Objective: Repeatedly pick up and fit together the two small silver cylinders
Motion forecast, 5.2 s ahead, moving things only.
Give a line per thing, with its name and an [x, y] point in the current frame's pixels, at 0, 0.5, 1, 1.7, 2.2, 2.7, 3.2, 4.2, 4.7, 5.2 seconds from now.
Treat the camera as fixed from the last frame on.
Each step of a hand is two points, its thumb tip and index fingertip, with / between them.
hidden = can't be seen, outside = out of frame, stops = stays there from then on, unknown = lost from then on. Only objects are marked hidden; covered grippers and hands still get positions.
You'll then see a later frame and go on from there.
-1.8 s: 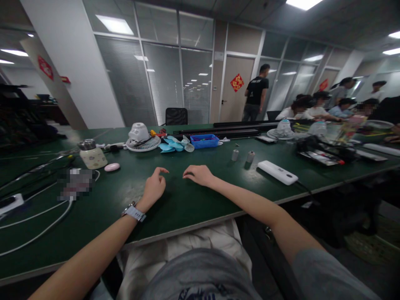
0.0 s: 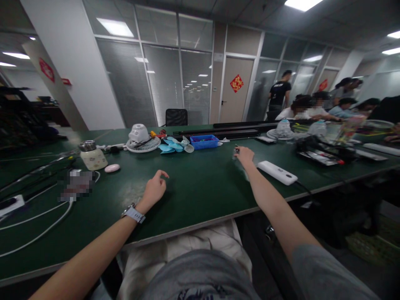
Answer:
small silver cylinder: hidden hidden [248, 158] [181, 180] [179, 180] [190, 177] [231, 161] [249, 158] stops
left hand: [162, 182]/[168, 177] [163, 183]/[169, 177] [163, 182]/[169, 177] [177, 176]/[172, 166] [175, 177]/[167, 168] [166, 172]/[166, 168] [165, 171]/[165, 171] [165, 173]/[165, 172] [163, 171]/[163, 172] [160, 173]/[158, 168]
right hand: [235, 155]/[236, 148] [240, 150]/[247, 139] [243, 159]/[245, 153] [176, 190]/[176, 172] [178, 190]/[177, 171] [190, 184]/[189, 174] [235, 165]/[235, 162] [250, 156]/[247, 147] [247, 150]/[251, 142] [175, 187]/[174, 182]

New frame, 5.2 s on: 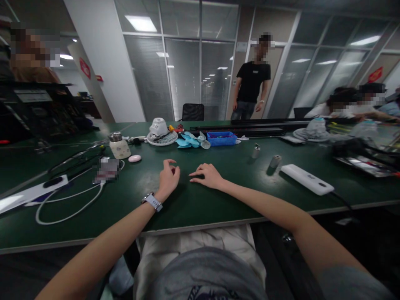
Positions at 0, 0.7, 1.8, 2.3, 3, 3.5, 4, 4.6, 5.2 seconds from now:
small silver cylinder: [256, 152] [256, 152] hidden [201, 175] [197, 181] [196, 183] [196, 182] [195, 182] [226, 160]
tiny dark metal cap: [189, 178] [276, 154] hidden hidden hidden hidden hidden hidden hidden
left hand: [178, 168]/[176, 162] [180, 168]/[176, 163] [181, 169]/[179, 165] [189, 170]/[185, 164] [195, 175]/[190, 169] [194, 176]/[195, 176] [197, 177]/[193, 169] [190, 178]/[188, 168] [178, 165]/[181, 164]
right hand: [191, 183]/[190, 177] [276, 153]/[280, 154] [253, 151]/[253, 146] [199, 182]/[197, 159] [193, 191]/[192, 166] [193, 192]/[192, 168] [192, 192]/[191, 168] [193, 191]/[194, 164] [224, 163]/[225, 149]

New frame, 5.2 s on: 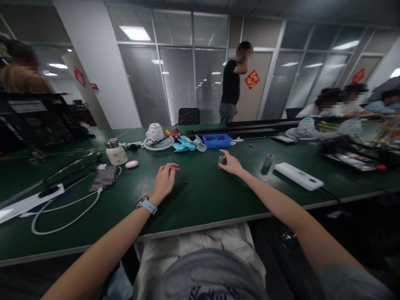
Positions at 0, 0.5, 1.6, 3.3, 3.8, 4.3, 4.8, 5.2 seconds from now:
small silver cylinder: [222, 161] [249, 154] stops
small silver cylinder: [268, 162] [268, 162] [268, 162] hidden [267, 163] [223, 166] [192, 179] [190, 180]
tiny dark metal cap: [186, 182] [186, 182] [220, 151] [251, 148] [251, 148] hidden hidden hidden
left hand: [174, 168]/[178, 167] [175, 173]/[177, 181] [176, 175]/[176, 182] [178, 178]/[181, 183] [178, 178]/[181, 183] [179, 177]/[182, 182] [191, 176]/[188, 171] [187, 170]/[182, 166]
right hand: [220, 164]/[220, 151] [247, 156]/[252, 147] [222, 152]/[222, 153] [249, 154]/[252, 148] [264, 160]/[270, 153] [222, 172]/[223, 166] [190, 189]/[190, 172] [189, 188]/[190, 171]

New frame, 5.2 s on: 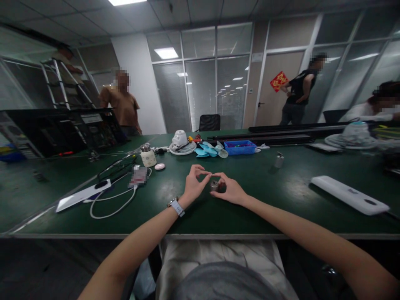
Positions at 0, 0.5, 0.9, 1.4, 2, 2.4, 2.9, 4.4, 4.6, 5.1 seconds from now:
small silver cylinder: [279, 161] [279, 161] [279, 161] [279, 161] [279, 161] [279, 161] [279, 161] hidden [263, 165] [221, 186]
small silver cylinder: [214, 186] [215, 186] [248, 171] [294, 168] [297, 167] stops
left hand: [210, 175]/[205, 171] [209, 183]/[207, 175] [203, 177]/[202, 175] [204, 177]/[203, 177] [198, 177]/[200, 174] [199, 178]/[201, 176] [200, 180]/[201, 176] [201, 181]/[203, 178] [202, 181]/[203, 178] [218, 182]/[214, 173]
right hand: [212, 194]/[212, 177] [213, 193]/[212, 182] [247, 179]/[245, 171] [289, 168]/[291, 164] [218, 181]/[215, 176] [217, 180]/[216, 178] unknown

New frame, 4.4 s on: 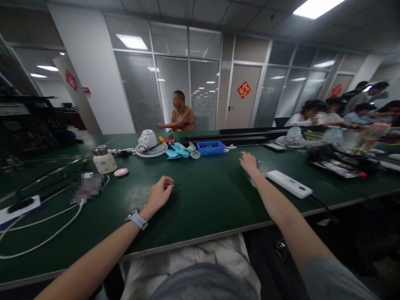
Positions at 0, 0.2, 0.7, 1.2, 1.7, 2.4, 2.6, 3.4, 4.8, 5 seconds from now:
small silver cylinder: hidden [230, 164] [187, 191] [182, 191] [190, 185] hidden hidden [241, 161] stops
small silver cylinder: [257, 163] [257, 163] [257, 163] [257, 163] [257, 163] [257, 163] [257, 163] [257, 163] hidden [243, 169]
tiny dark metal cap: hidden hidden hidden hidden [180, 189] [180, 189] [180, 189] [206, 160] [242, 155] hidden
left hand: [170, 186]/[172, 183] [171, 185]/[173, 182] [187, 186]/[183, 176] [181, 183]/[175, 176] [174, 179]/[172, 173] [170, 179]/[169, 175] [170, 179]/[169, 175] [170, 180]/[170, 176] [173, 182]/[172, 178] [173, 182]/[172, 177]
right hand: [239, 159]/[240, 153] [226, 164]/[227, 153] [183, 195]/[180, 174] [183, 196]/[183, 178] [191, 189]/[187, 178] [240, 162]/[239, 155] [228, 161]/[228, 152] [211, 163]/[206, 161] unknown

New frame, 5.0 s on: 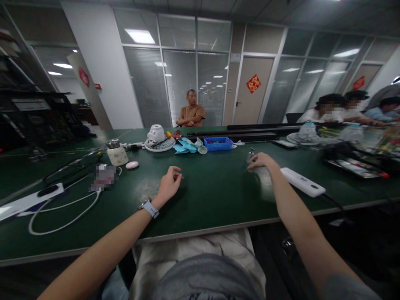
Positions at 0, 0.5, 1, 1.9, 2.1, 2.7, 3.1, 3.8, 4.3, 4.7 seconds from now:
small silver cylinder: [251, 155] [251, 155] [251, 155] [251, 155] [251, 155] [251, 155] [251, 155] [251, 155] [250, 157] [208, 174]
small silver cylinder: [251, 165] [193, 179] [192, 180] [257, 163] [262, 162] stops
tiny dark metal cap: hidden hidden hidden [189, 181] [189, 181] [187, 182] [260, 148] hidden hidden hidden
left hand: [182, 175]/[180, 171] [192, 176]/[186, 167] [188, 172]/[181, 167] [179, 172]/[178, 169] [179, 172]/[178, 169] [177, 174]/[178, 170] [178, 175]/[178, 170] [179, 175]/[179, 170] [179, 176]/[179, 171] [185, 175]/[183, 171]
right hand: [247, 168]/[248, 163] [189, 189]/[189, 169] [189, 189]/[192, 170] [253, 165]/[256, 160] [260, 162]/[265, 157] [188, 184]/[187, 182] [258, 147]/[260, 147] unknown

